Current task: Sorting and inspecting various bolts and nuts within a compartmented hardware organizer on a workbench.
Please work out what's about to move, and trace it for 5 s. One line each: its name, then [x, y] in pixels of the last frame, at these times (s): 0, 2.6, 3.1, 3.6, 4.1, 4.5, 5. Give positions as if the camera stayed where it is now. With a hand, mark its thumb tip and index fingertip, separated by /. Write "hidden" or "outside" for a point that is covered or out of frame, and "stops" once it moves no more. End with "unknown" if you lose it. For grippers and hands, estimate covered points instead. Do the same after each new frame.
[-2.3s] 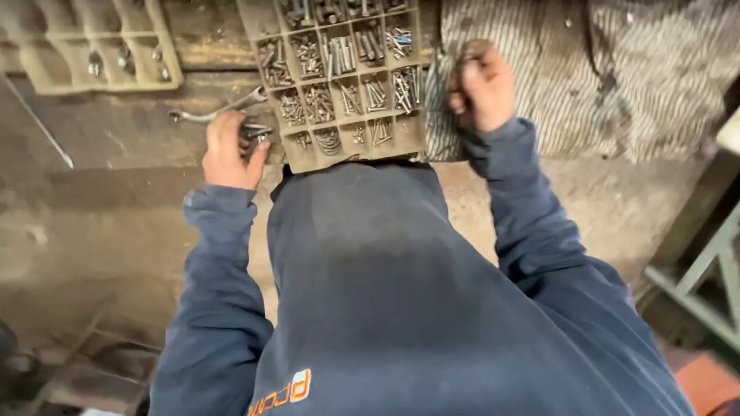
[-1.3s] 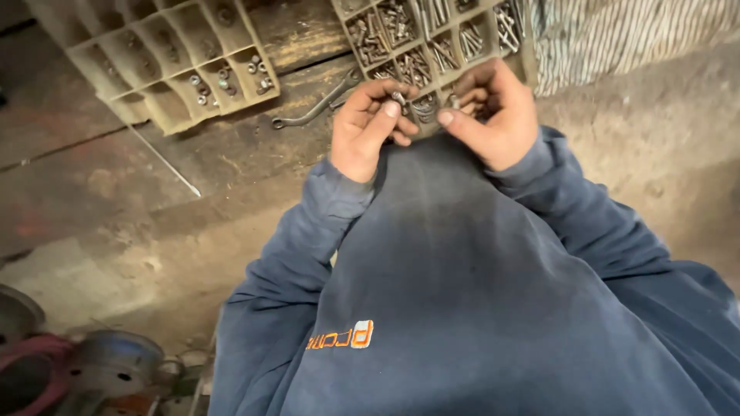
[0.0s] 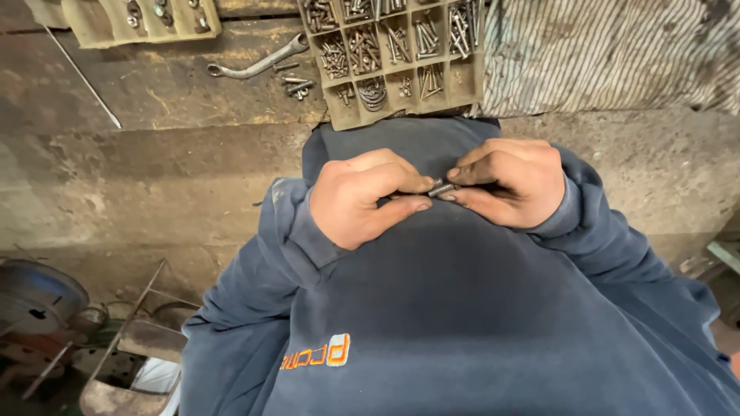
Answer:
hex-head steel bolt: [442, 191] hidden [491, 95] [447, 132] [476, 86] [456, 99] hidden
right hand: [454, 195]/[466, 177] [513, 60]/[525, 67] [491, 96]/[507, 86] [456, 140]/[462, 117] [479, 101]/[483, 76] [455, 112]/[462, 88] [448, 112]/[457, 91]

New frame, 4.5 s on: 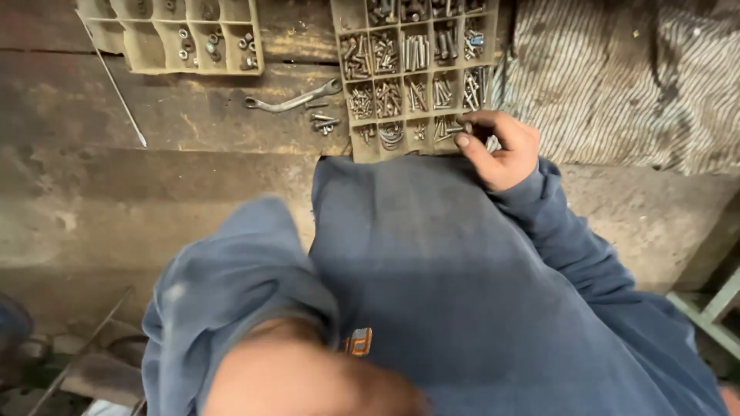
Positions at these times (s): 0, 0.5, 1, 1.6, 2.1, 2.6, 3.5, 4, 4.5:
black-framed safety glasses: hidden [534, 305] [96, 131] [96, 94] stops
hex-head steel bolt: [459, 127] hidden hidden [464, 117] [460, 116] [488, 126] [451, 185] [450, 181] [448, 176]
left hand: [392, 336]/[408, 312] [451, 393]/[499, 281] [154, 129]/[98, 120] [172, 119]/[136, 112] unknown
right hand: [459, 137]/[464, 119] [448, 142]/[456, 126] [442, 147]/[449, 131] [468, 118]/[460, 118] [470, 116]/[461, 116] [496, 132]/[490, 113] [457, 181]/[446, 164] [458, 178]/[450, 163] [455, 174]/[446, 159]

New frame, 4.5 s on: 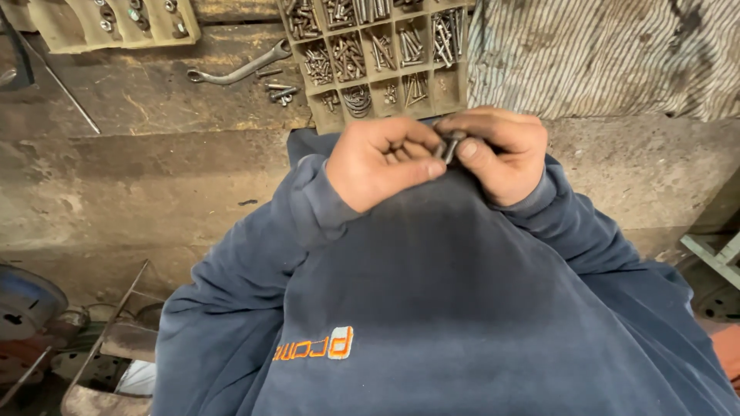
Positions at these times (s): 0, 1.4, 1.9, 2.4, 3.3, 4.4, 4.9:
medium silver bolt: [283, 92] [283, 92] [283, 92] [283, 99] [351, 139] [351, 137] [353, 132]
left hand: [434, 166]/[436, 149] [250, 121]/[242, 101] [287, 111]/[281, 88] [284, 105]/[276, 89] [355, 146]/[355, 128] [343, 149]/[361, 127] [348, 146]/[360, 122]
right hand: [460, 144]/[450, 124] outside outside outside [381, 140]/[378, 112] unknown

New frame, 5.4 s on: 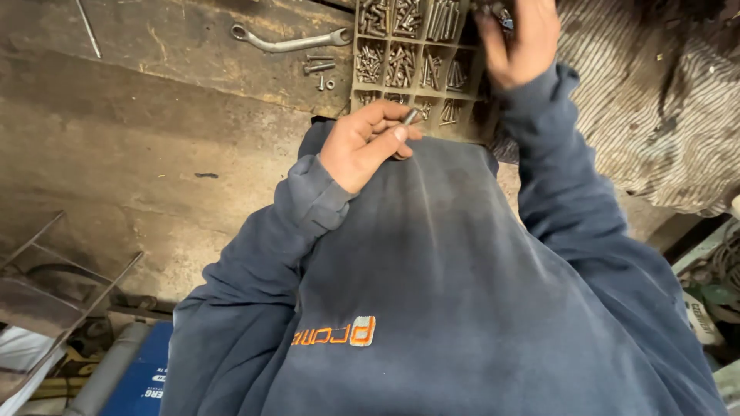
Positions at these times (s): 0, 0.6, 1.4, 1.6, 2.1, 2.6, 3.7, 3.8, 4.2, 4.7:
medium silver bolt: [409, 117] [421, 133] [436, 147] [437, 146] [432, 106] [359, 86] hidden hidden hidden hidden
shiny steel bolt: hidden [442, 145] [441, 152] [442, 151] [461, 105] [465, 85] [449, 151] [451, 149] [457, 150] [461, 153]
long silver bolt: [319, 67] [319, 67] [319, 67] [319, 67] [319, 67] [319, 67] [435, 136] [438, 140] [444, 146] [433, 139]
left hand: [401, 131]/[412, 115] [415, 149]/[427, 125] [426, 162]/[435, 138] [426, 164]/[436, 140] [430, 123]/[434, 99] [374, 92]/[372, 74] [419, 137]/[415, 127] [425, 141]/[421, 131] [433, 159]/[427, 142] [422, 152]/[418, 141]

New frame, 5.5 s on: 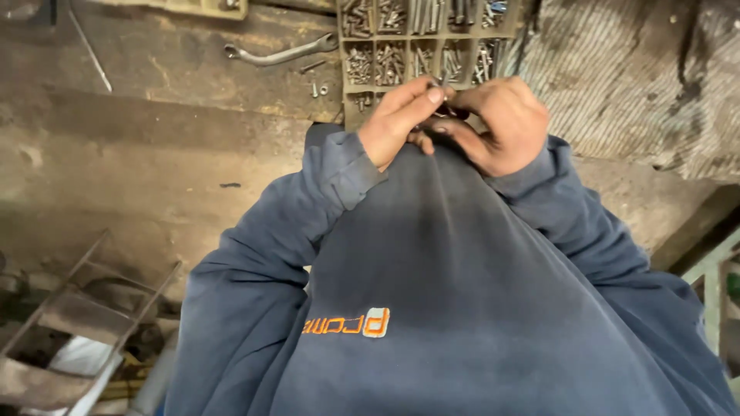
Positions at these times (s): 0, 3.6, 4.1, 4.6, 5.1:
right hand: [442, 125]/[458, 95] outside outside outside outside

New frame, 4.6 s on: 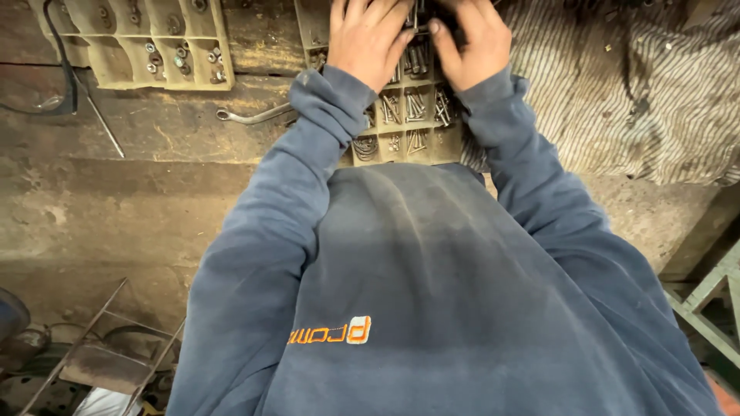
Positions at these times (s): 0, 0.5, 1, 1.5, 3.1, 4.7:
thin dark bolt: hidden hidden [298, 117] [298, 117] [345, 119] [424, 173]
left hand: [404, 29]/outside [348, 56]/[341, 26] [244, 131]/[236, 117] [291, 132]/[282, 121] [339, 128]/[354, 122] [416, 186]/[418, 172]

